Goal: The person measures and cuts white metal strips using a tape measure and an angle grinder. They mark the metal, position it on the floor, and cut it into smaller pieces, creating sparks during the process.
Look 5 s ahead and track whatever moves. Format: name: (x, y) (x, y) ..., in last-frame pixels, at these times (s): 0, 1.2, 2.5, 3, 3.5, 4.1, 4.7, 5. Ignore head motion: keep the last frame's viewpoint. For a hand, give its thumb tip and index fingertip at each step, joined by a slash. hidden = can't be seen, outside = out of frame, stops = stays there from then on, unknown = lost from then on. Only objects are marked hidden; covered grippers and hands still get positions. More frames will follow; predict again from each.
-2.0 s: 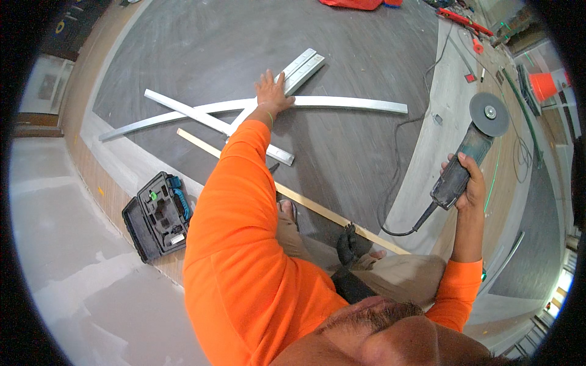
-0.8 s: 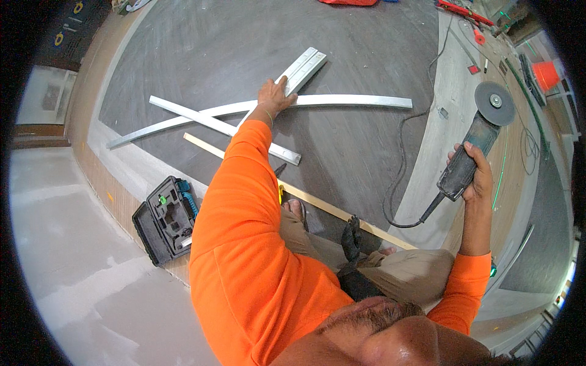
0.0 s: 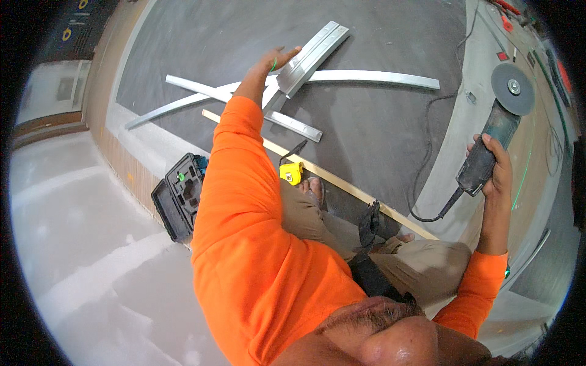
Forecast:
corded angle grinder: (495, 131) (320, 75) (318, 75) (316, 73) (316, 73) (399, 64) (502, 146) (503, 145)
white metal strip: (293, 63) (295, 71) (298, 69) (299, 69) (299, 68) (294, 72) (279, 71) (312, 59)
left hand: (301, 50)/(282, 47) (267, 97)/(262, 106) (273, 100)/(267, 108) (274, 100)/(268, 107) (274, 99)/(268, 107) (265, 87)/(264, 78) (263, 66)/(270, 55) (303, 72)/(302, 55)
right hand: (488, 134)/(480, 134) (322, 93)/(328, 74) (319, 94)/(326, 75) (319, 94)/(327, 75) (317, 91)/(325, 76) (393, 79)/(398, 78) (492, 159)/(483, 161) (495, 152)/(485, 153)

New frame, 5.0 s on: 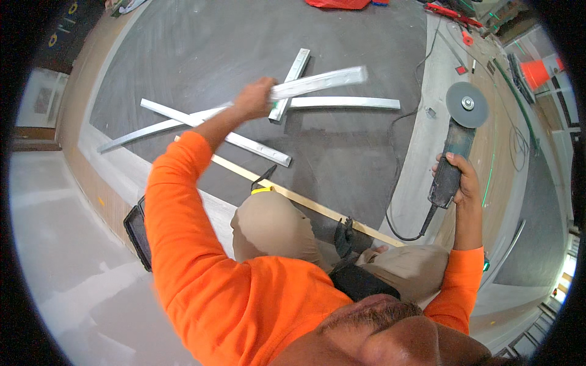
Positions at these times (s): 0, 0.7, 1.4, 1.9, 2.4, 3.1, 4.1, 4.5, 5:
corded angle grinder: (457, 146) (464, 150) (389, 119) (371, 128) (371, 132) (372, 133) (370, 131) stops
white metal strip: (284, 91) (319, 119) (313, 135) (308, 139) stops
longer white metal strip: (214, 131) (211, 137) (201, 149) stops
left hand: (274, 102)/(274, 86) (318, 129)/(312, 120) (311, 149)/(299, 143) stops
right hand: (451, 154)/(442, 157) (455, 160)/(449, 161) (386, 138)/(392, 121) (372, 146)/(381, 122) (372, 151)/(383, 127) (373, 152)/(383, 128) (371, 150)/(379, 127) (368, 147)/(376, 127) (367, 146)/(375, 126)

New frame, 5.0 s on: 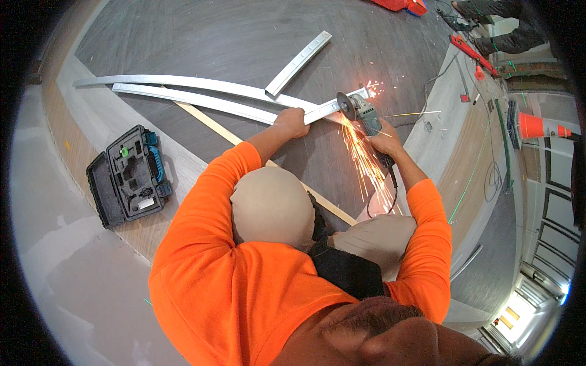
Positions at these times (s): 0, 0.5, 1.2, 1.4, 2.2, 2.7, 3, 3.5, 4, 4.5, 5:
right hand: (365, 139)/(375, 122) (365, 138)/(377, 120) (363, 137)/(376, 120) (364, 136)/(377, 117) (365, 133)/(376, 115) (363, 132)/(374, 115) (364, 136)/(377, 116) (362, 132)/(375, 112) (371, 136)/(388, 116) (370, 143)/(386, 124) (367, 142)/(378, 126)

